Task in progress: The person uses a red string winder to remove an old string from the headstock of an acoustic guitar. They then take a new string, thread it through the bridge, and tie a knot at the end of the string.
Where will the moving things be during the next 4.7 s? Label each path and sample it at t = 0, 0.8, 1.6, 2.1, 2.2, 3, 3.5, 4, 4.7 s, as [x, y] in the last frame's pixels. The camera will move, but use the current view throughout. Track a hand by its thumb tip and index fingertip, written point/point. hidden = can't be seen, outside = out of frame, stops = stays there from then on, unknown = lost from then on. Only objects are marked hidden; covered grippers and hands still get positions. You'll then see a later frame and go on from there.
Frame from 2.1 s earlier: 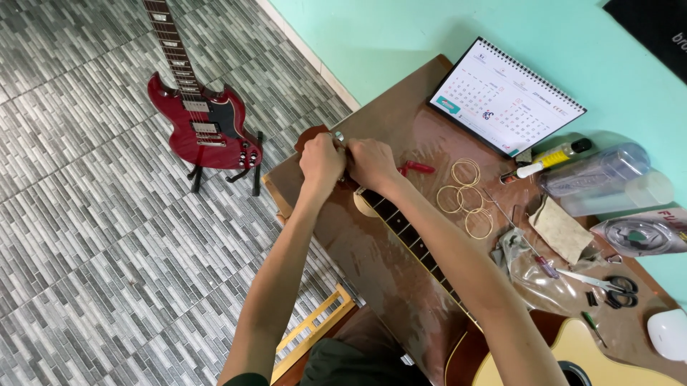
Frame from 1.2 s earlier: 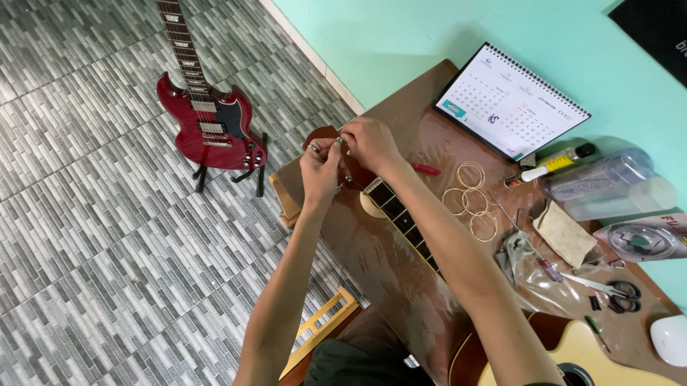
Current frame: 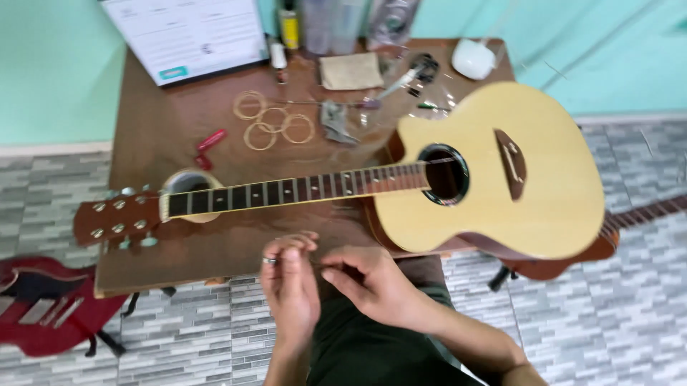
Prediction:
thin metal guitar string: [317, 261] [468, 300] [475, 299] [473, 290] [474, 293] [473, 301] [462, 288] [448, 295] [443, 289]
left hand: [293, 252]/[300, 250] [447, 277]/[453, 279] [471, 303]/[466, 295] [459, 298]/[463, 284] [466, 303]/[466, 279] [462, 317]/[458, 317] [457, 297]/[456, 292] [445, 299]/[449, 300] [443, 293]/[442, 292]
right hand: [323, 275]/[317, 266] [477, 312]/[466, 303] [479, 305]/[483, 294] [481, 296]/[481, 291] [480, 299]/[486, 292] [483, 293]/[483, 288] [471, 292]/[472, 281] [456, 301]/[452, 288] [451, 279]/[449, 279]

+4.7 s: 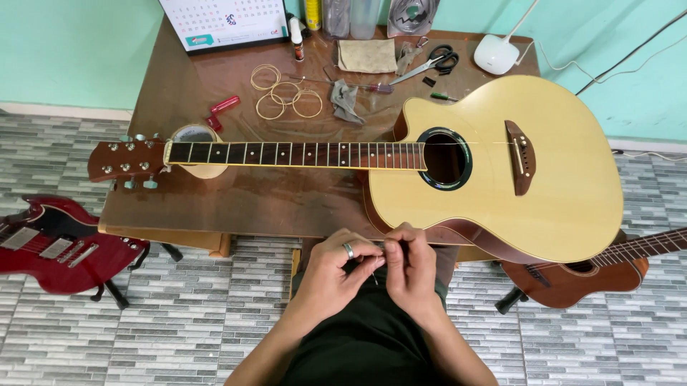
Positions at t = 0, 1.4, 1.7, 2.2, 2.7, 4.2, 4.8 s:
thin metal guitar string: [383, 254] [376, 257] [389, 249] [381, 254] [357, 264] [380, 242] [385, 240]
left hand: [383, 258]/[381, 256] [359, 259]/[359, 266] [385, 256]/[392, 247] [382, 260]/[381, 257] [366, 266]/[369, 260] [371, 243]/[371, 245] [373, 244]/[376, 247]
right hand: [391, 243]/[391, 244] [394, 251]/[395, 245] [399, 254]/[402, 249] [389, 256]/[387, 254] [366, 268]/[358, 262] [387, 251]/[386, 244] [397, 249]/[395, 244]

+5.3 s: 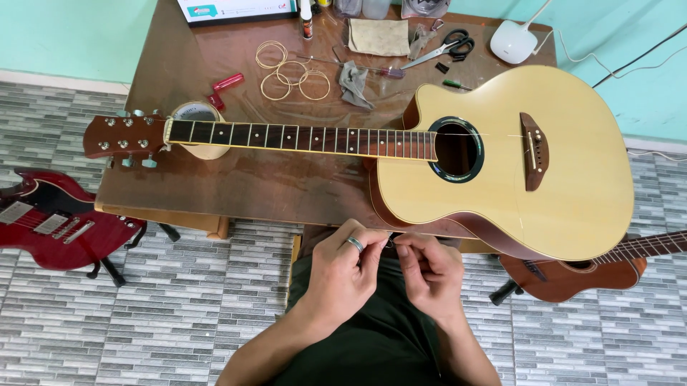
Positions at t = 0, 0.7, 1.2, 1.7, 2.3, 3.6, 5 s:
thin metal guitar string: [393, 236] [398, 243] [392, 243] [395, 243] [387, 245] [370, 239] [396, 228]
left hand: [381, 237]/[384, 238] [387, 251]/[392, 253] [375, 244]/[379, 244] [388, 246]/[390, 240] [360, 208]/[368, 204] [364, 226]/[368, 213] [390, 229]/[397, 223]
right hand: [402, 246]/[397, 245] [406, 242]/[408, 244] [408, 253]/[406, 248] [399, 253]/[398, 244] [402, 254]/[398, 243] [371, 241]/[370, 235] [402, 231]/[399, 231]

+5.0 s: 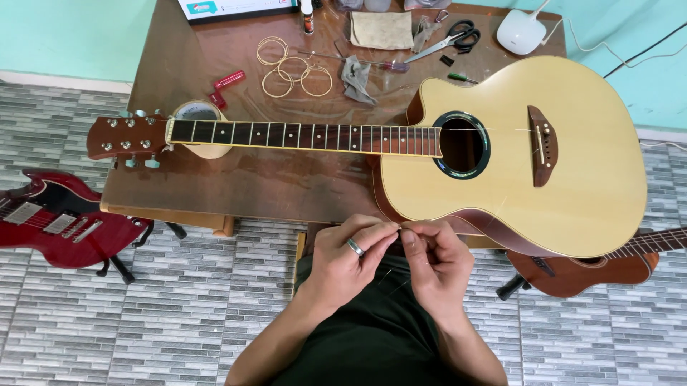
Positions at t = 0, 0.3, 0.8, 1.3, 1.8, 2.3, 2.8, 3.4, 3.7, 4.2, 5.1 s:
thin metal guitar string: [400, 228] [399, 228] [394, 228] [396, 228] [394, 237] [397, 241] [396, 266] [398, 257] [394, 261] [392, 255] [400, 258]
left hand: [394, 230]/[401, 224] [393, 233]/[400, 229] [384, 234]/[393, 234] [389, 232]/[392, 230] [388, 238]/[390, 235] [386, 243]/[396, 241] [392, 274]/[393, 262] [395, 261]/[390, 260] [396, 265]/[392, 262] [390, 258]/[388, 257] [395, 260]/[392, 260]
right hand: [407, 231]/[404, 231] [400, 229]/[401, 227] [394, 231]/[393, 231] [400, 236]/[399, 242] [397, 237]/[395, 240] [402, 242]/[400, 247] [405, 265]/[404, 274] [409, 259]/[410, 263] [401, 266]/[397, 262] [399, 256]/[397, 256] [410, 260]/[409, 261]

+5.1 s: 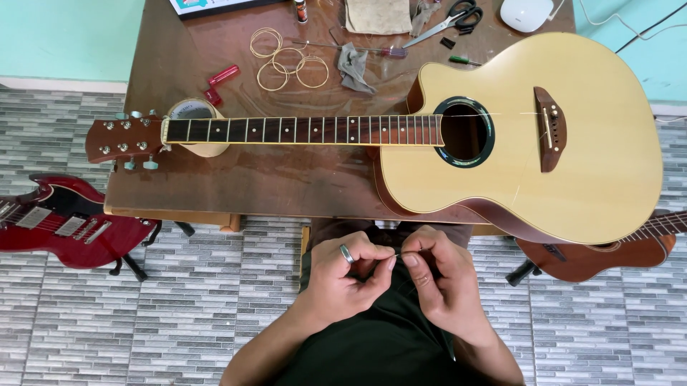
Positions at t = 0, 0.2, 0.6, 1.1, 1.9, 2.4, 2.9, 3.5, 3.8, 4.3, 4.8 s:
thin metal guitar string: [398, 254] [396, 258] [400, 255] [407, 257] [383, 233] [395, 248] [403, 252] [396, 230] [388, 230] [381, 240] [384, 249]
left hand: [394, 256]/[390, 256] [392, 259]/[385, 261] [392, 260]/[391, 252] [398, 257]/[399, 255] [364, 233]/[364, 232] [375, 233]/[383, 218] [401, 251]/[396, 228] [371, 221]/[369, 218] [359, 219]/[359, 214] [382, 239]/[381, 239] [382, 252]/[373, 253]
right hand: [409, 255]/[409, 257] [406, 261]/[404, 262] [413, 257]/[411, 262] [415, 256]/[413, 264] [408, 244]/[406, 235] [407, 241]/[396, 254] [410, 244]/[395, 242] [418, 229]/[416, 228] [407, 237]/[405, 235] [376, 247]/[373, 238] [388, 252]/[391, 246]

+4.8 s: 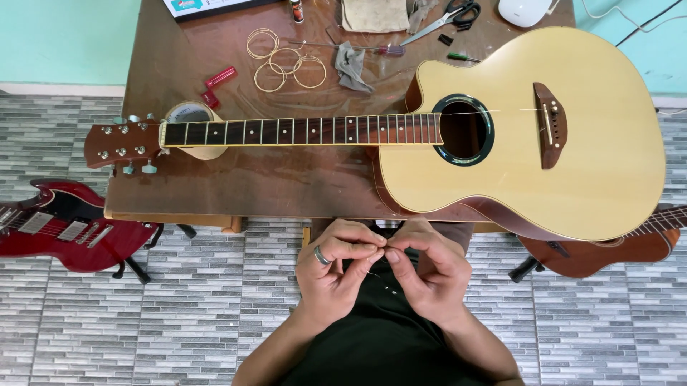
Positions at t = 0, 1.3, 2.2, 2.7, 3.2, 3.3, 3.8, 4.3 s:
thin metal guitar string: [384, 250] [385, 243] [395, 240] [394, 229] [396, 217] [398, 217] [402, 226] [402, 228]
left hand: [382, 252]/[373, 253] [374, 247]/[368, 244] [380, 243]/[382, 207] [392, 232]/[391, 226] [383, 223]/[387, 220] [383, 224]/[386, 221] [394, 228]/[386, 227] [386, 225]/[380, 224]
right hand: [388, 252]/[391, 246] [402, 249]/[399, 245] [404, 241]/[401, 245] [398, 234]/[396, 232] [400, 223]/[399, 218] [404, 221]/[403, 219] [415, 228]/[413, 226] [411, 227]/[409, 226]

